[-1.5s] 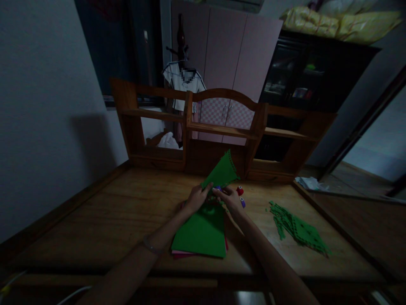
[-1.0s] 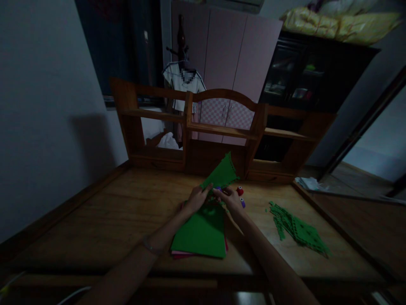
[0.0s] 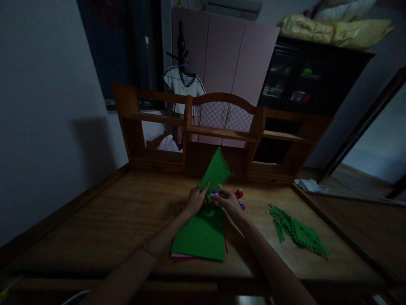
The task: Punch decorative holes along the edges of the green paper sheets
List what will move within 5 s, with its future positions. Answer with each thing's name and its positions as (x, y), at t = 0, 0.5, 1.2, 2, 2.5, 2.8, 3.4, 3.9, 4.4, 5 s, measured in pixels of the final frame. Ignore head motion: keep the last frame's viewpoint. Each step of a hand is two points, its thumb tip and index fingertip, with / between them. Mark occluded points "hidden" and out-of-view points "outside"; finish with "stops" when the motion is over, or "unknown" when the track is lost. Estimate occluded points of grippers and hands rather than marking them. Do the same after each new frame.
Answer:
green paper sheet with punched edges: (216, 172) (206, 168) (205, 169) (204, 169) (192, 169) (192, 170) (205, 176) (208, 175) (217, 169) (217, 169)
purple craft punch: (216, 193) (223, 188) (229, 188) (231, 189) (235, 187) (236, 187) (234, 190) (232, 192) (238, 190) (238, 190)
right hand: (214, 196)/(213, 195) (228, 182)/(220, 188) (231, 181)/(223, 192) (232, 181)/(226, 186) (237, 180)/(230, 185) (240, 179)/(232, 185) (226, 188)/(226, 188) (222, 190)/(224, 191) (229, 186)/(231, 188) (228, 186)/(230, 188)

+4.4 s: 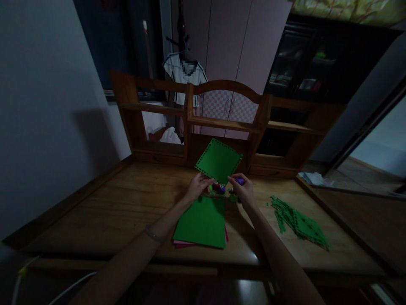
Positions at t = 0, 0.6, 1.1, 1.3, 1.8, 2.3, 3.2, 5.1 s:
green paper sheet with punched edges: (219, 161) (219, 161) (219, 160) (218, 161) (220, 160) (220, 160) (220, 160) (211, 169)

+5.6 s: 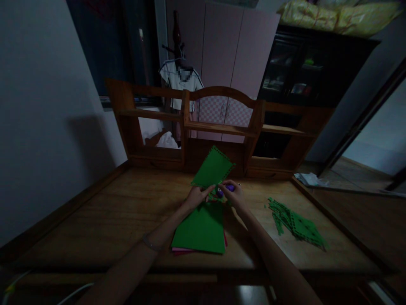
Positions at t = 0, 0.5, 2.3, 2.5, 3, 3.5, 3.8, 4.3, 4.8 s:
green paper sheet with punched edges: (213, 169) (209, 168) (214, 184) (205, 174) (191, 168) (205, 169) (211, 171) (220, 167) (219, 166)
left hand: (215, 187)/(208, 198) (215, 188)/(209, 199) (202, 184)/(204, 185) (200, 182)/(203, 185) (203, 178)/(209, 187) (213, 183)/(216, 197) (216, 188)/(218, 201) (210, 182)/(209, 181) (209, 181)/(208, 183)
right hand: (220, 185)/(222, 186) (222, 185)/(223, 186) (227, 185)/(227, 184) (226, 182)/(226, 184) (226, 182)/(226, 185) (224, 183)/(223, 182) (221, 186)/(223, 189) (228, 181)/(231, 185) (227, 181)/(231, 185)

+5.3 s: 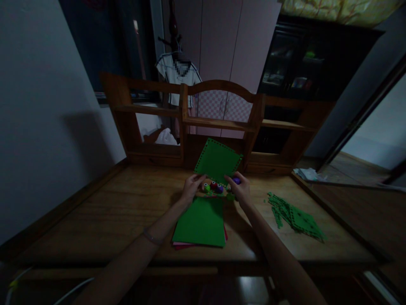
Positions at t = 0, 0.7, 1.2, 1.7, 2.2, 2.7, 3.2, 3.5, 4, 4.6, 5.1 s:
left hand: (207, 175)/(205, 177) (204, 173)/(203, 177) (205, 174)/(205, 180) (206, 175)/(207, 182) (207, 175)/(208, 182) (208, 176)/(207, 182) (208, 175)/(208, 182) (209, 176)/(209, 182) (210, 177)/(209, 184) (212, 178)/(208, 187) (211, 178)/(207, 192)

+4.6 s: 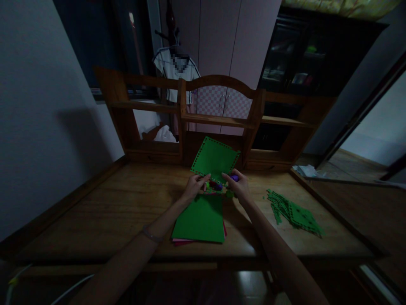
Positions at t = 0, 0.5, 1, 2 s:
left hand: (211, 175)/(207, 184) (211, 175)/(206, 189) (209, 174)/(206, 185) (216, 182)/(213, 193)

